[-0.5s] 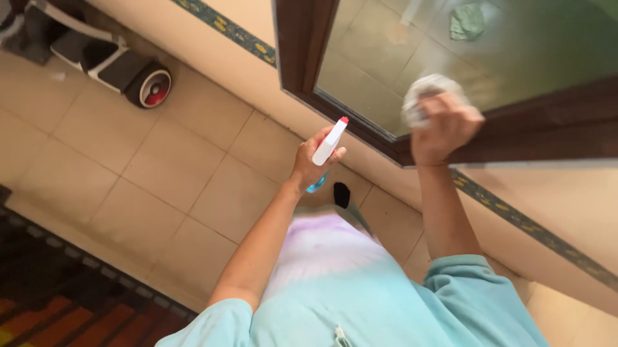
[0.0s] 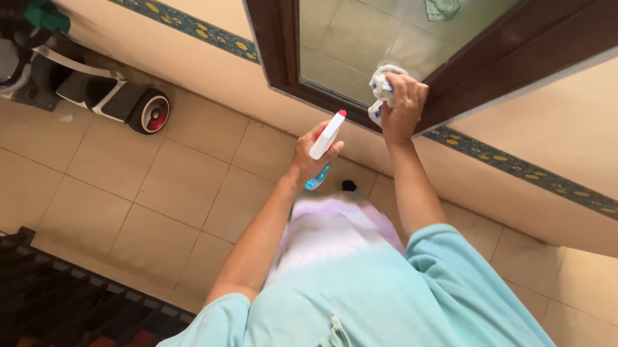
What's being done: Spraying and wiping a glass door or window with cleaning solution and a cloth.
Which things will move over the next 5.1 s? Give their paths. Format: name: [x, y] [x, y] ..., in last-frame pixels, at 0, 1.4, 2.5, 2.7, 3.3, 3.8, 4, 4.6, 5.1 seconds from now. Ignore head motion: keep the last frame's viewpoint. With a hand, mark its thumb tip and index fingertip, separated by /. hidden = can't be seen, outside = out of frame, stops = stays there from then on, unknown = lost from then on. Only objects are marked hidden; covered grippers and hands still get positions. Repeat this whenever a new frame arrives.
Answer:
spray bottle with blue cleaner: [322, 157] [362, 151] [339, 144] [333, 142] [318, 120] [278, 105] [273, 96] [269, 81] [288, 52]
white cloth with blue marks: [385, 89] [413, 94] [400, 77] [371, 73] outside outside [424, 2] outside outside
left hand: [342, 143]/[337, 123] [384, 138]/[379, 117] [359, 127]/[354, 106] [353, 123]/[347, 104] [334, 101]/[327, 77] [289, 80]/[280, 56] [281, 74]/[275, 46] [274, 55]/[264, 26] [283, 3]/outside
right hand: [385, 90]/[387, 76] [413, 101]/[420, 65] [404, 93]/[400, 64] [378, 86]/[369, 57] outside [326, 5]/outside [412, 8]/outside outside outside

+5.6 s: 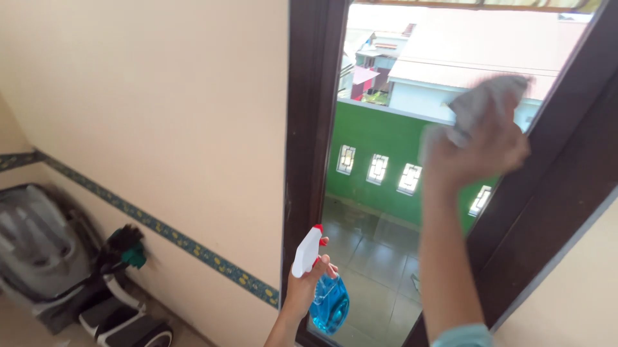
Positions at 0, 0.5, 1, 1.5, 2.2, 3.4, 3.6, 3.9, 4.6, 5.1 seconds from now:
spray bottle with blue cleaner: [324, 285] [325, 274] [327, 264] [331, 230] [339, 179] [329, 179] [322, 204] [312, 255] [335, 269] [355, 286]
white cloth with blue marks: [480, 108] [431, 39] outside outside outside [336, 4] [326, 106] [336, 187] [411, 140] [437, 124]
left hand: [326, 255]/[322, 235] [323, 244]/[325, 229] [328, 235]/[327, 220] [328, 200]/[324, 185] [342, 135]/[342, 123] [328, 125]/[334, 118] [314, 160]/[317, 151] [315, 215]/[315, 204] [342, 235]/[344, 223] [367, 252]/[365, 240]
right hand: [454, 131]/[477, 98] [422, 58]/[424, 27] outside outside outside [350, 35]/[331, 3] [335, 128]/[319, 106] [338, 194]/[327, 185] [406, 148]/[405, 134] [465, 132]/[461, 121]

